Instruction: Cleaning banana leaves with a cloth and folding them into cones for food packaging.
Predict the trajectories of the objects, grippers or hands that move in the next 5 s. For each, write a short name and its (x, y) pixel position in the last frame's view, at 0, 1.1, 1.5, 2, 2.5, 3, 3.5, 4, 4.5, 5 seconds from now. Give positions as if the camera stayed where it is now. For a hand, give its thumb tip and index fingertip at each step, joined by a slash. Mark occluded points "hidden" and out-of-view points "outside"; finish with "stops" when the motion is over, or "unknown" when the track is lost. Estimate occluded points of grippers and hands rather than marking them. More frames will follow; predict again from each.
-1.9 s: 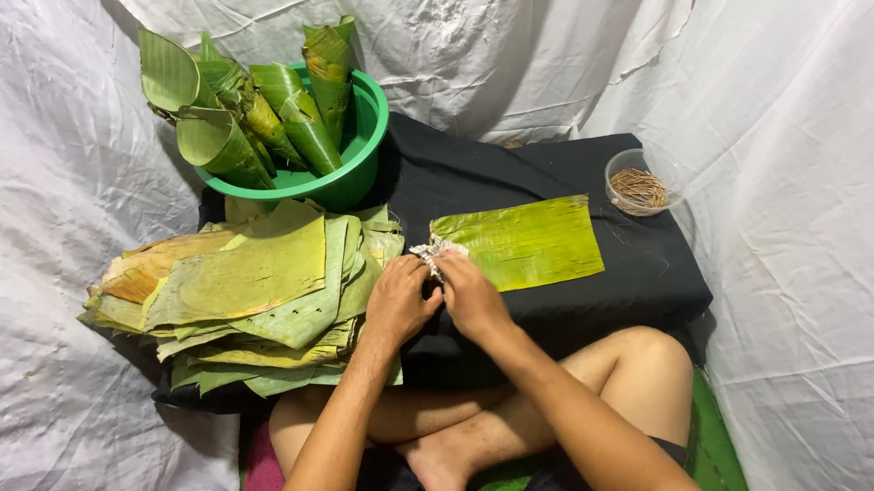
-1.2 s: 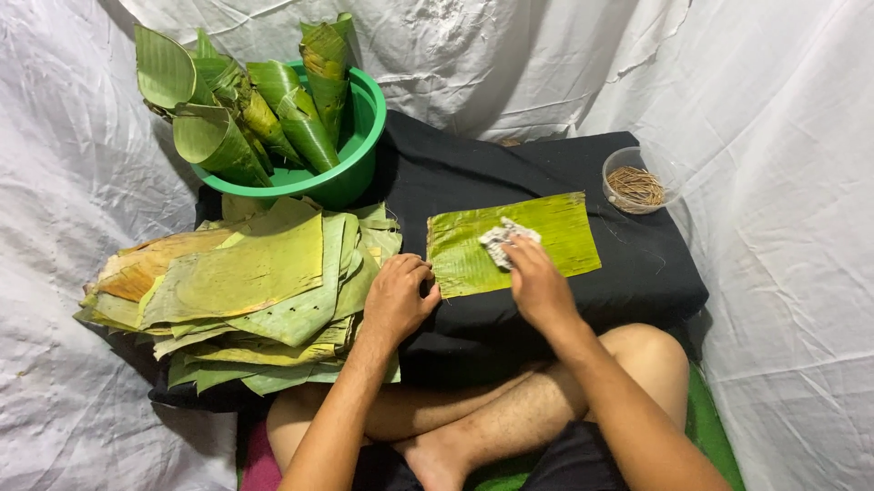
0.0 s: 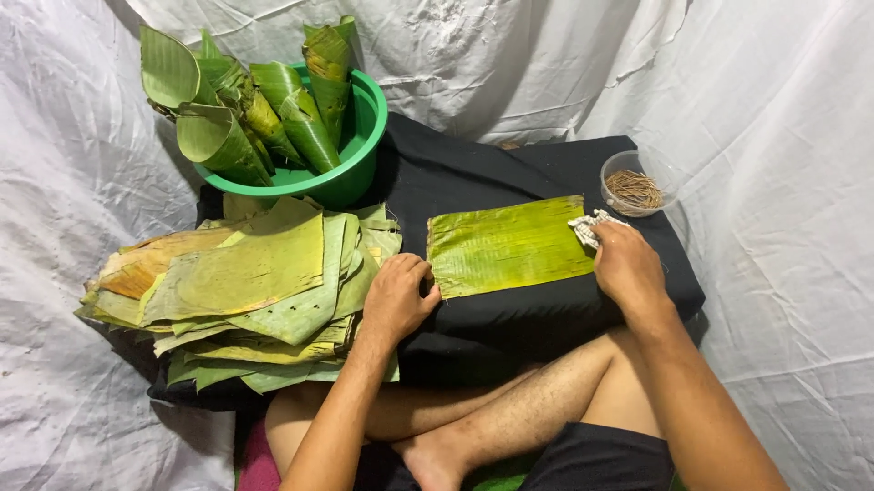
white checkered cloth: (593, 228) (471, 264) (529, 251) (598, 233) (637, 234) (625, 235) (672, 250) stops
banana leaf piece: (511, 247) (515, 245) (514, 248) (510, 247) (516, 249) (518, 247) (514, 251) (511, 186) (509, 245) (514, 241)
left hand: (434, 286)/(425, 282) (432, 286)/(426, 284) (433, 287)/(427, 284) (433, 288)/(427, 284) (434, 289)/(429, 285) (442, 275)/(439, 246) (441, 237)/(439, 222) (425, 175)/(430, 164) (435, 273)/(446, 262) (473, 271)/(480, 284)
right hand: (604, 248)/(591, 231) (481, 293)/(467, 269) (534, 279)/(521, 253) (595, 260)/(587, 240) (630, 260)/(628, 240) (612, 238)/(605, 222) (583, 212)/(578, 193) (609, 161)/(605, 154) (601, 278)/(594, 275) (586, 284)/(586, 278)

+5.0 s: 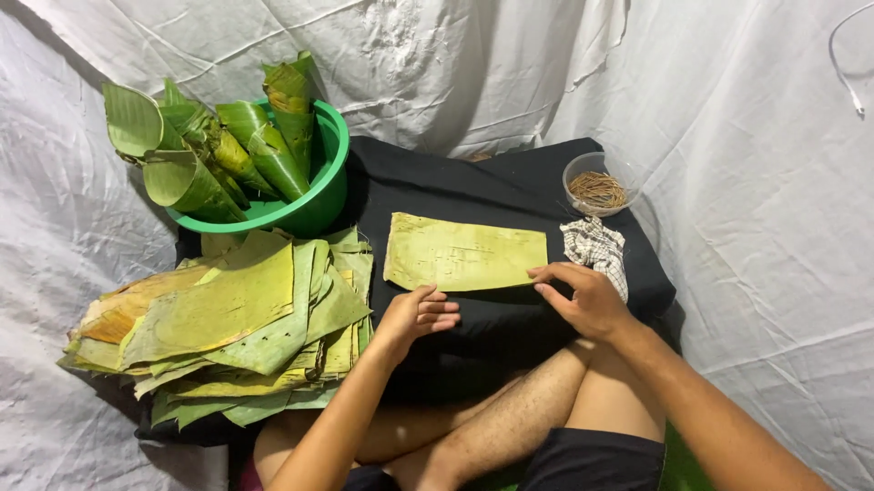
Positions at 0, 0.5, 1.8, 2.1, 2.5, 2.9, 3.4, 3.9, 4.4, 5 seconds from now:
banana leaf piece: (466, 254) (450, 248) (457, 262) (450, 268) (450, 270) (441, 259) (455, 268) (465, 275) (474, 279) (442, 231)
left hand: (431, 286)/(443, 298) (452, 268)/(426, 246) (432, 285)/(439, 277) (427, 289)/(441, 289) (425, 295)/(445, 288) (428, 292)/(439, 271) (437, 289)/(437, 269) (426, 301)/(422, 273) (445, 319)/(441, 305) (433, 268)/(432, 261)
right hand: (538, 288)/(537, 283) (520, 280)/(515, 273) (513, 291)/(500, 271) (498, 292)/(491, 270) (483, 297)/(480, 294) (506, 279)/(499, 275) (512, 275)/(511, 284) (512, 275)/(513, 281) (511, 269)/(519, 278) (493, 260)/(485, 247)

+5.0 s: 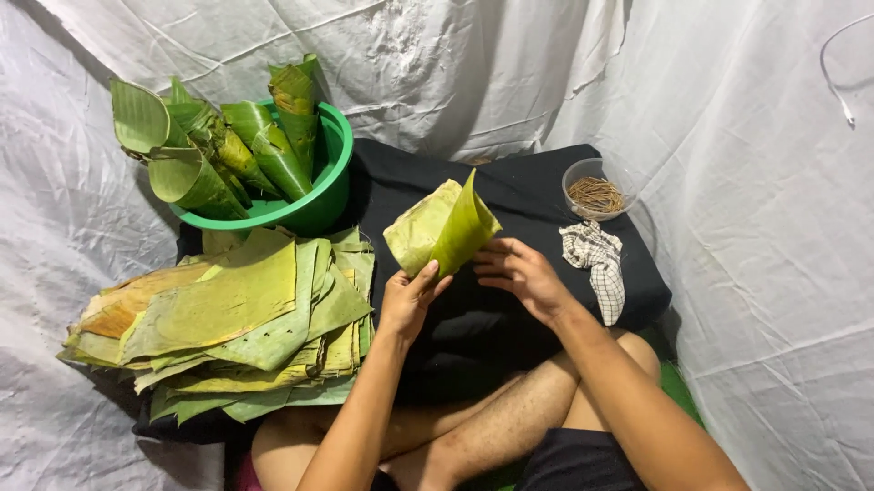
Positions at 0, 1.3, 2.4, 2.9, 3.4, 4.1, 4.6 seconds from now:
banana leaf piece: (445, 229) (438, 241) (439, 248) (441, 250) stops
left hand: (435, 265)/(434, 259) (450, 265)/(406, 219) (440, 269)/(433, 259) (441, 267)/(434, 264) (443, 263)/(437, 267) (443, 259)/(438, 257) (444, 259)/(442, 257)
right hand: (496, 259)/(488, 246) (444, 247)/(446, 227) (450, 266)/(453, 237) (453, 260)/(456, 236) (456, 258)/(458, 237) stops

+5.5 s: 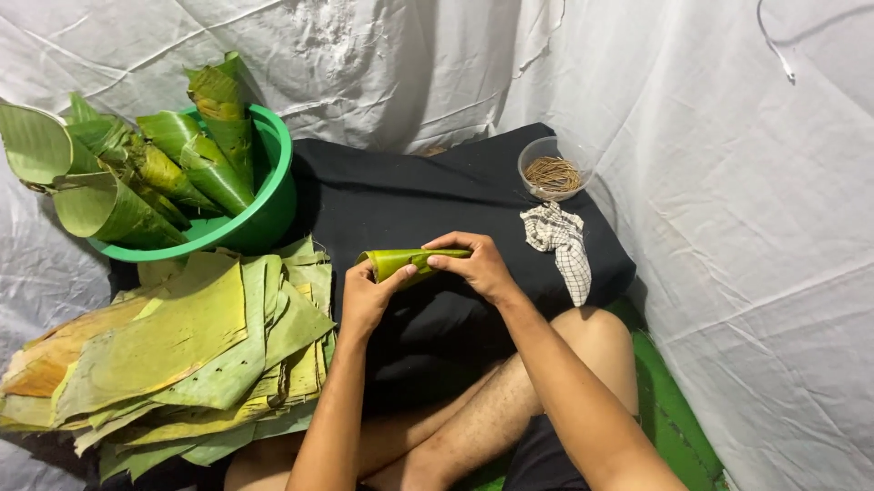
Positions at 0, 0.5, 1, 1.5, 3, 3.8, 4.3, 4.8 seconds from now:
banana leaf piece: (408, 262) (433, 242) (529, 204) (531, 216) (519, 220) (510, 217) (510, 219) (504, 221)
left hand: (414, 273)/(404, 265) (443, 248)/(436, 244) (536, 204)/(527, 203) (533, 214)/(523, 214) (520, 218)/(511, 218) (513, 216)/(504, 216) (511, 218)/(500, 219) (505, 221)/(496, 223)
right hand: (425, 265)/(426, 246) (453, 246)/(455, 228) (545, 211)/(550, 195) (565, 173)/(559, 168) (544, 185)/(547, 189) (553, 176)/(557, 176) (546, 184)/(550, 190) (545, 186)/(548, 192)

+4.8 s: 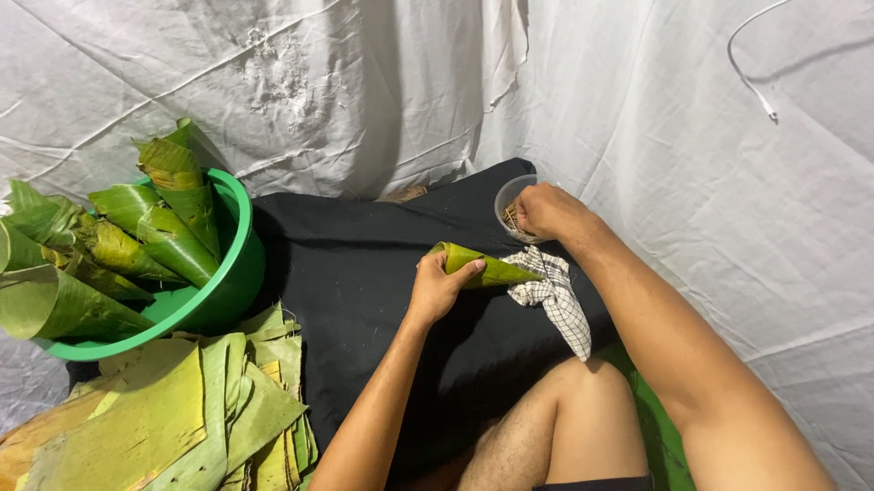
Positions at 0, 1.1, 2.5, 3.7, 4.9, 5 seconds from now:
banana leaf piece: (482, 266) (483, 266) (475, 257) (375, 305) (353, 338) (352, 338)
small wooden pin: hidden hidden hidden (412, 301) (376, 332) (375, 333)
left hand: (482, 267)/(474, 268) (483, 269)/(474, 269) (480, 258)/(471, 258) (391, 297)/(388, 295) (370, 337)/(362, 330) (370, 334)/(363, 329)
right hand: (523, 220)/(527, 226) (541, 217)/(536, 218) (538, 200)/(540, 197) (413, 308)/(411, 303) (384, 333)/(381, 331) (382, 335)/(380, 333)

